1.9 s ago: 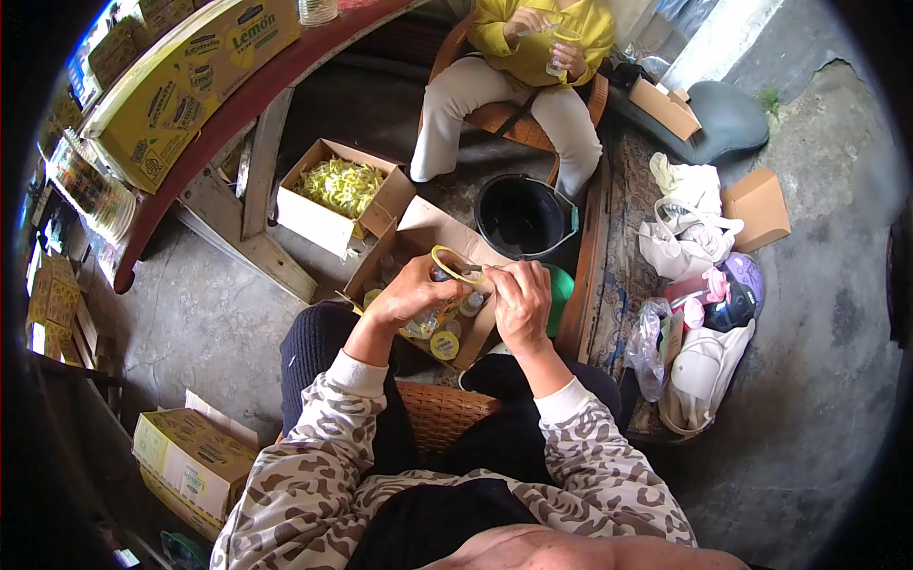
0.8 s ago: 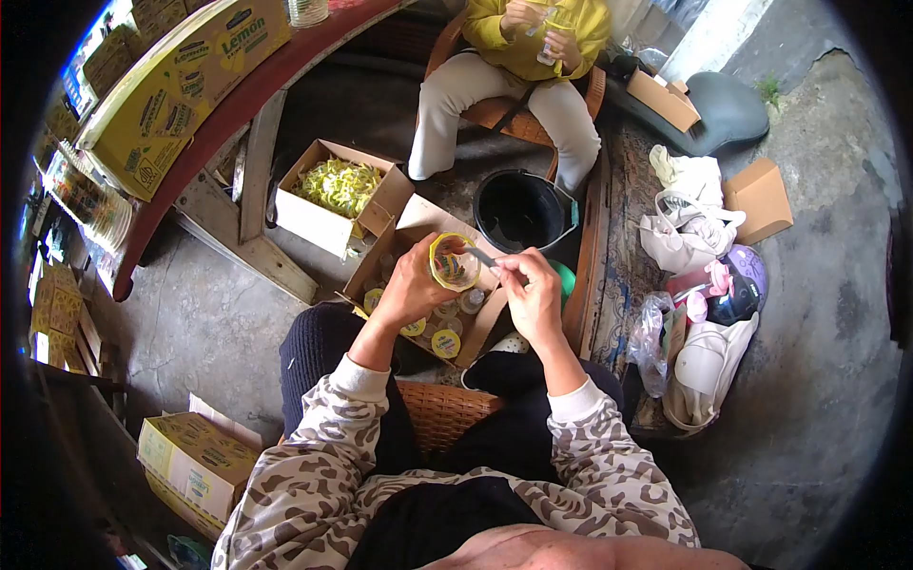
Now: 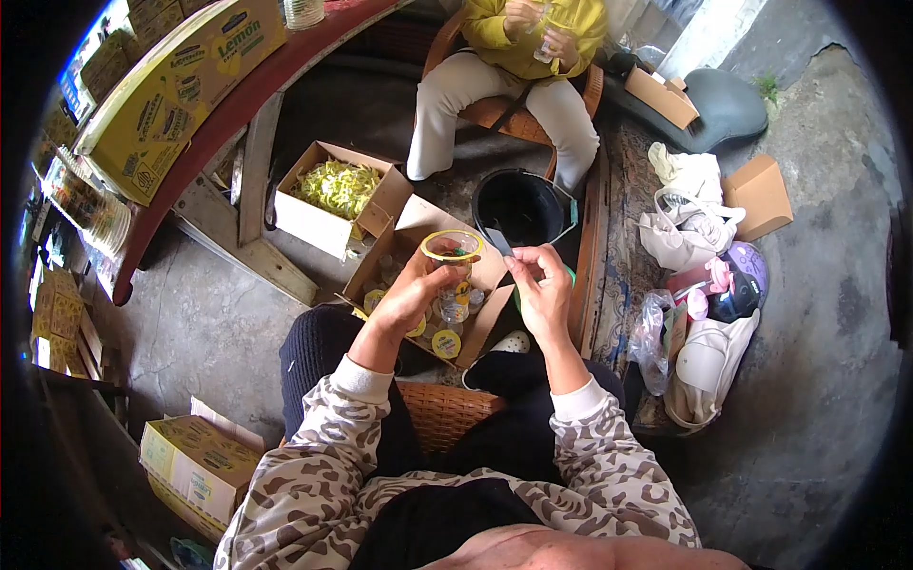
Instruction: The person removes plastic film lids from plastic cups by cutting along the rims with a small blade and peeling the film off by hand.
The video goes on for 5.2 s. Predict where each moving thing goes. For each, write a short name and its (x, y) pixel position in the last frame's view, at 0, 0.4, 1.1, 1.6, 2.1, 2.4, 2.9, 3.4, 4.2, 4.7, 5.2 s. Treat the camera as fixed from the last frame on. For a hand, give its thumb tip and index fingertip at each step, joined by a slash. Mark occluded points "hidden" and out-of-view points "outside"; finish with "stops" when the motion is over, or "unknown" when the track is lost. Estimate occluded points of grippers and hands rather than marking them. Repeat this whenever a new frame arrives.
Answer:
clear printed plastic cup with yellow rim: (452, 271) (457, 279) (461, 277) (469, 283) (475, 275) (473, 270) (465, 269) (462, 272) (457, 270) (461, 277) (456, 271)
small metal blade: (501, 244) (496, 248) (494, 256) (496, 245) (492, 247) (497, 246) (488, 250) (479, 255) (484, 251) (483, 258) (474, 256)
left hand: (463, 271)/(461, 244) (470, 267)/(464, 249) (480, 275)/(460, 249) (469, 261)/(460, 246) (455, 254)/(462, 256) (470, 271)/(470, 255) (464, 269)/(462, 260) (471, 275)/(467, 266) (463, 270)/(460, 260) (475, 283)/(473, 273) (463, 271)/(460, 268)
right hand: (509, 259)/(514, 256) (505, 261)/(511, 259) (496, 268)/(501, 261) (510, 262)/(512, 258) (506, 264)/(509, 260) (510, 263)/(511, 257) (501, 268)/(500, 261) (488, 273)/(489, 265) (494, 268)/(496, 262) (487, 271)/(486, 263) (486, 274)/(485, 266)

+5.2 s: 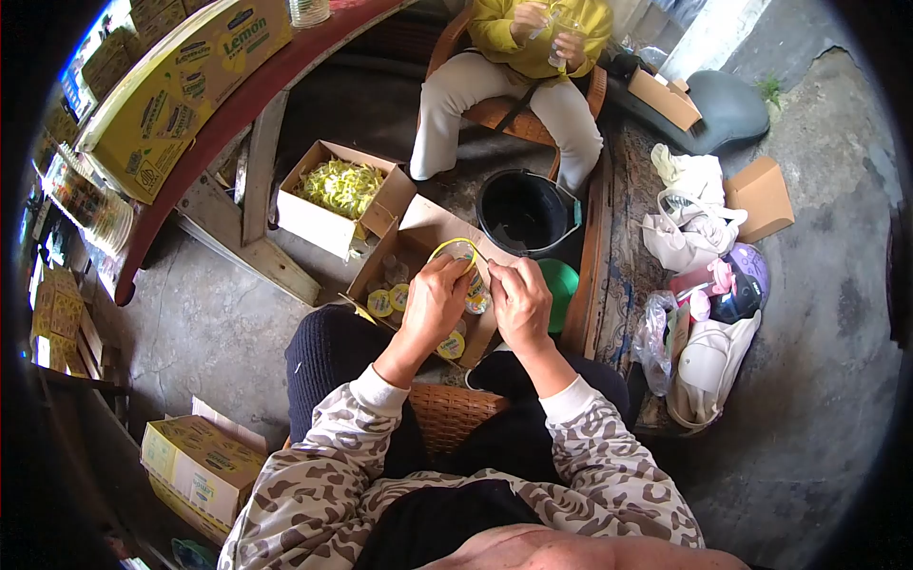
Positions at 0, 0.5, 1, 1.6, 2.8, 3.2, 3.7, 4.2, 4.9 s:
small metal blade: (482, 256) (488, 260) (492, 255) (484, 257) (485, 259) (499, 256) (506, 243) (505, 249) (506, 254)
left hand: (471, 272)/(468, 269) (473, 284)/(470, 273) (478, 288)/(481, 277) (470, 275)/(469, 269) (474, 274)/(470, 269) (490, 286)/(489, 276) (461, 251)/(465, 264) (442, 239)/(460, 240) (426, 240)/(451, 236)
right hand: (494, 275)/(494, 267) (495, 272)/(495, 267) (500, 270)/(499, 262) (495, 273)/(494, 269) (494, 277)/(492, 268) (500, 268)/(503, 265) (518, 262)/(521, 258) (513, 263)/(517, 262) (505, 264)/(507, 260)

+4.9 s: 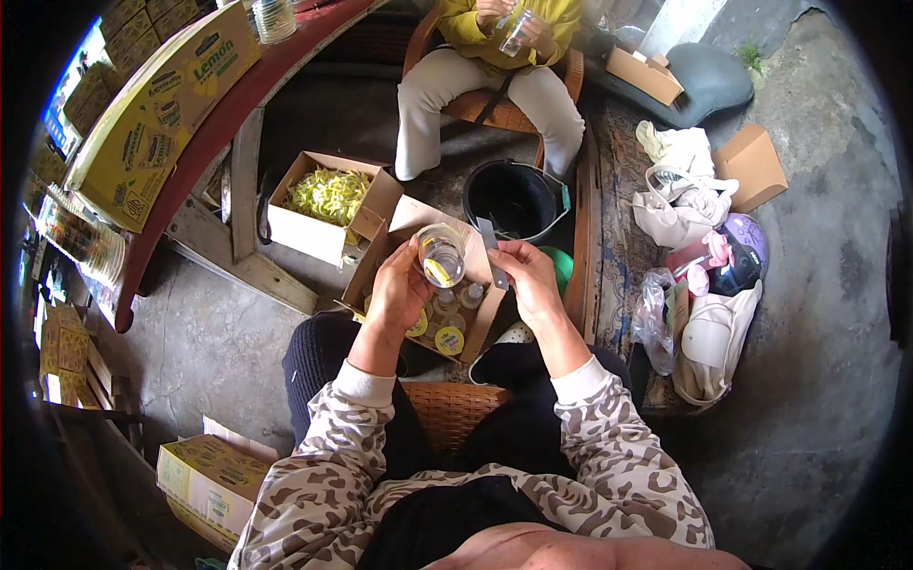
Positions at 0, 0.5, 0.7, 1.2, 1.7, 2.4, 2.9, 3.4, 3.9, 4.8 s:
clear printed plastic cup with yellow rim: (441, 256) (427, 258) (417, 256) (418, 252) (437, 266) (423, 265) (415, 263) (416, 262) (426, 265) (441, 271)
small metal blade: (489, 245) (473, 242) (466, 246) (461, 251) (461, 247) (462, 252) (462, 253) (460, 253) (462, 255) (469, 256)
left hand: (408, 239)/(433, 233) (409, 239)/(434, 237) (408, 239)/(428, 239) (408, 241)/(427, 242) (429, 253)/(446, 257) (421, 249)/(430, 250) (411, 247)/(425, 249) (411, 248)/(426, 250) (414, 248)/(431, 245) (419, 248)/(442, 249)

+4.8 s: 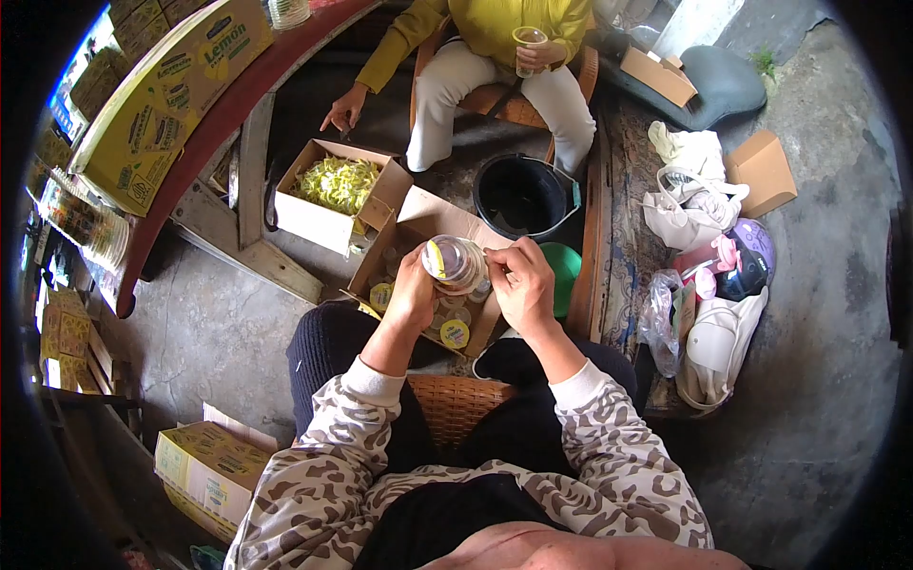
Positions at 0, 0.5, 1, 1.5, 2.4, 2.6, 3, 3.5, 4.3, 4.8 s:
clear printed plastic cup with yellow rim: (451, 264) (448, 262) (428, 245) (439, 253) (460, 267) (477, 265) (476, 253) (466, 254) (478, 254) (466, 250)
small metal blade: (481, 249) (476, 247) (476, 244) (471, 245) (485, 238) (496, 228) (532, 216) (487, 241) (504, 238) (496, 246)
left hand: (430, 239)/(453, 241) (439, 246)/(454, 244) (411, 233)/(428, 227) unknown
right hand: (490, 260)/(493, 257) (492, 258)/(492, 256) (492, 260)/(494, 256) (488, 265)/(485, 256) (496, 257)/(495, 248) (510, 246)/(511, 242) (539, 232)/(542, 228) (501, 257)/(502, 252) stops

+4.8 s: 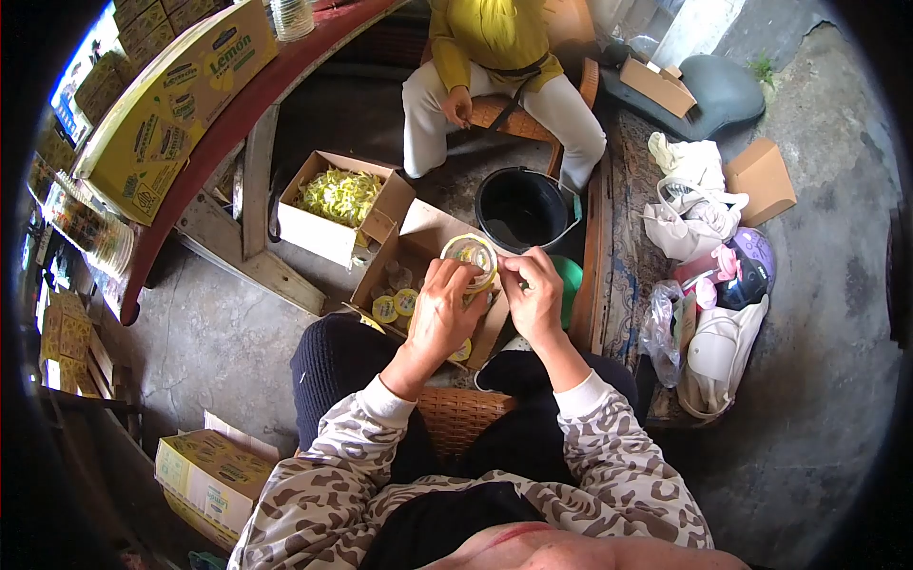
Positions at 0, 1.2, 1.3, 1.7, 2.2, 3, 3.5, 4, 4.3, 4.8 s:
clear printed plastic cup with yellow rim: (469, 265) (481, 262) (480, 261) (486, 267) (431, 212) (290, 173) hidden hidden (71, 201) (71, 205)
small metal blade: (499, 261) (505, 254) (504, 252) (502, 247) (514, 238) (474, 286) stops
left hand: (477, 293)/(478, 275) (472, 286)/(475, 273) (469, 282)/(470, 270) (471, 273)/(464, 263) (394, 228)/(411, 228) (302, 226)/(286, 182) unknown
right hand: (502, 266)/(507, 266) (510, 260)/(517, 261) (512, 260)/(517, 260) (514, 261)/(517, 258) (523, 253)/(527, 250) (489, 296)/(494, 291) stops

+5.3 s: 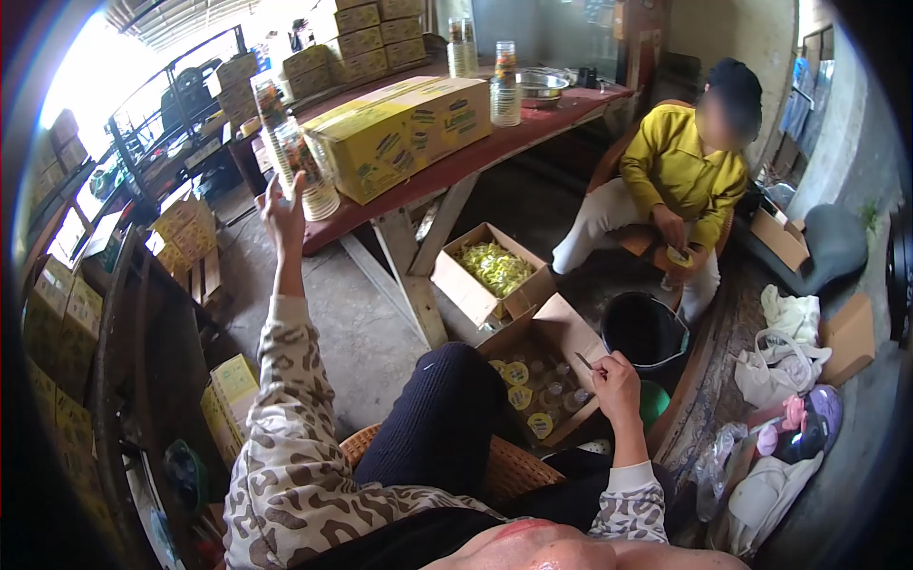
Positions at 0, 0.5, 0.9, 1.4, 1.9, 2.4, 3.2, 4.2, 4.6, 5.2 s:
small metal blade: (585, 361) (579, 369) hidden hidden hidden hidden (613, 392) (610, 370) (646, 304) (602, 310)
plastic cup with yellow lemon film lid: hidden hidden hidden hidden hidden (541, 409) (589, 275) (584, 291) (592, 319) (594, 321)
left hand: (304, 178)/(280, 175) (554, 217)/(552, 187) (580, 329)/(572, 313) (540, 361)/(538, 346) (543, 430)/(547, 409) (553, 424)/(548, 409) (564, 263)/(569, 253) (591, 327)/(597, 309) (594, 350)/(605, 317) (603, 348)/(604, 310)
right hand: (592, 373)/(597, 371) (589, 380)/(590, 378) (593, 402)/(588, 399) (595, 404)/(589, 403) (613, 404)/(612, 404) (612, 401)/(612, 402) (627, 394)/(624, 393) (623, 378)/(622, 375) (652, 316)/(653, 311) (619, 326)/(613, 312)

